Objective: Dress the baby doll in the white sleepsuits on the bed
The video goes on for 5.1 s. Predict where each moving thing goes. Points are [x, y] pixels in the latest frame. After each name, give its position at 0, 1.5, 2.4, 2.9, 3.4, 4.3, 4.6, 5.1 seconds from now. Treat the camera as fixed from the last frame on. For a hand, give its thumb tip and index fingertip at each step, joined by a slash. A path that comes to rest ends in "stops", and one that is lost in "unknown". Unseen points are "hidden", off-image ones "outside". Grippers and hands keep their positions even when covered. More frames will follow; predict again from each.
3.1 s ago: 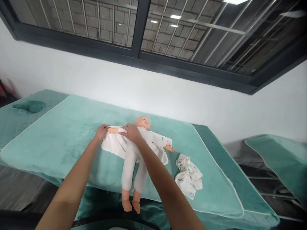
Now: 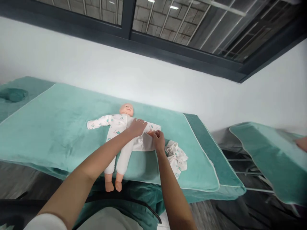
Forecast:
baby doll: [121, 137] [121, 137] [121, 137] [122, 135] [124, 126] stops
white patterned baby top: [122, 129] [123, 129] [121, 131] [123, 127] [126, 119] stops
white patterned baby pants: [176, 158] [176, 158] [176, 158] [176, 158] [176, 158] [155, 157] [123, 166] [122, 185]
left hand: [142, 130]/[146, 127] [131, 115]/[134, 116] [111, 127]/[112, 126] [116, 124]/[115, 121] [113, 125]/[115, 122] [111, 150]/[114, 149] [123, 175]/[129, 166] [123, 201]/[124, 185]
right hand: [154, 133]/[157, 130] [133, 129]/[134, 125] [126, 119]/[125, 115] [136, 126]/[137, 124] [136, 138]/[137, 134] [154, 161]/[155, 159] [123, 175]/[128, 174] [121, 189]/[129, 184]

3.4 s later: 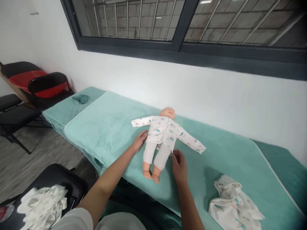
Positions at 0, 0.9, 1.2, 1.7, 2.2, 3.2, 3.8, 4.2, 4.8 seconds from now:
white patterned baby pants: [234, 206] [199, 188] [158, 183] [153, 203] [147, 202] [142, 185] [154, 177] [147, 172] [150, 172]
left hand: [149, 134]/[150, 131] [145, 159]/[147, 159] [158, 193]/[165, 185] [154, 221]/[155, 204] [148, 222]/[151, 204] [138, 164]/[141, 159] [158, 158]/[160, 150] [150, 154]/[146, 148] [150, 146]/[148, 148]
right hand: [173, 155]/[174, 150] [197, 192]/[198, 190] [156, 191]/[162, 193] [152, 207]/[161, 205] [157, 198]/[155, 208] [155, 198]/[162, 204] [162, 167]/[156, 150] [161, 171]/[164, 178] [154, 180]/[148, 170]

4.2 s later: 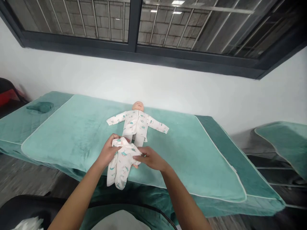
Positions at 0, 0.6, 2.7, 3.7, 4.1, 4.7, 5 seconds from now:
white patterned baby pants: [122, 161] [125, 160] [134, 152] [133, 151] [133, 144] [134, 143] [136, 140]
left hand: [124, 145]/[120, 141] [123, 138]/[123, 141] [136, 139]/[138, 136] [131, 142]/[124, 132] [131, 135]/[127, 127] [131, 138]/[133, 135] [133, 134]/[134, 132]
right hand: [134, 156]/[138, 161] [130, 165]/[125, 159] [146, 142]/[145, 137] [143, 144]/[144, 140] [142, 139]/[143, 134] [144, 138]/[143, 133] [140, 143]/[140, 133]

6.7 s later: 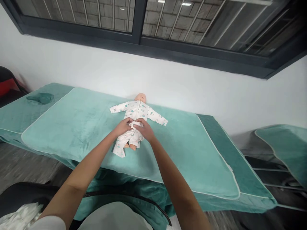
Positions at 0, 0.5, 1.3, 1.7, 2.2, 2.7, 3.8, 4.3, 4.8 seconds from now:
white patterned baby pants: [129, 137] [129, 135] [127, 137] [130, 137] [132, 135] [128, 141] [125, 144] [125, 142] [126, 138]
left hand: [133, 128]/[135, 124] [130, 123]/[133, 121] [132, 123]/[133, 122] [131, 123]/[132, 122] [131, 124]/[132, 124] [124, 136]/[125, 136] [120, 142]/[119, 141] [122, 134]/[121, 131] [121, 130]/[120, 129]
right hand: [135, 124]/[135, 122] [138, 124]/[138, 128] [131, 131]/[132, 130] [131, 131]/[130, 128] [132, 128]/[131, 126] [128, 132]/[130, 131] [129, 135]/[128, 134] stops

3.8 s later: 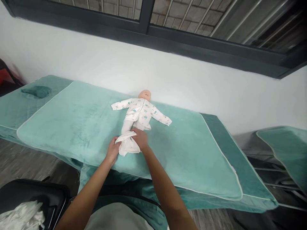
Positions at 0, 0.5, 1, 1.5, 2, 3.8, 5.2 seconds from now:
white patterned baby pants: [128, 144] [128, 142] [128, 137] [127, 138] [128, 137] [132, 137] [135, 138]
left hand: [122, 142]/[122, 140] [124, 133]/[123, 129] [123, 128]/[123, 127] [123, 145]/[124, 149] [127, 146]/[127, 148] [117, 113]/[119, 114] [126, 134]/[126, 133]
right hand: [132, 134]/[131, 133] [131, 136]/[131, 135] [130, 134]/[132, 134] [132, 134]/[133, 135] [131, 134]/[133, 135] [160, 117]/[160, 119] [145, 128]/[144, 127]

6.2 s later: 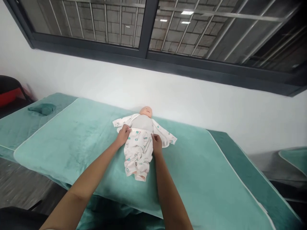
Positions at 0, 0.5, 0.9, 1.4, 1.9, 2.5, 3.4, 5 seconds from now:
left hand: [131, 129]/[130, 130] [130, 133]/[130, 134] [129, 131]/[129, 132] [130, 131]/[130, 130] [132, 123]/[129, 124] [136, 122]/[135, 123] [133, 119]/[130, 122] [137, 126]/[137, 125]
right hand: [153, 133]/[152, 135] [150, 141]/[150, 138] [152, 136]/[155, 139] [152, 135]/[152, 134] [152, 127]/[152, 129] [149, 126]/[150, 128] [146, 120]/[147, 121] [152, 130]/[151, 135]

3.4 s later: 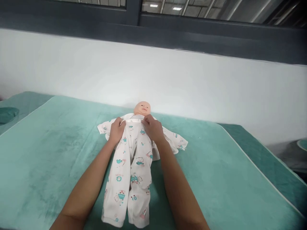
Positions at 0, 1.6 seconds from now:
left hand: [125, 121]/[121, 126] [130, 132]/[131, 129]
right hand: [143, 121]/[144, 122] [153, 136]/[151, 141]

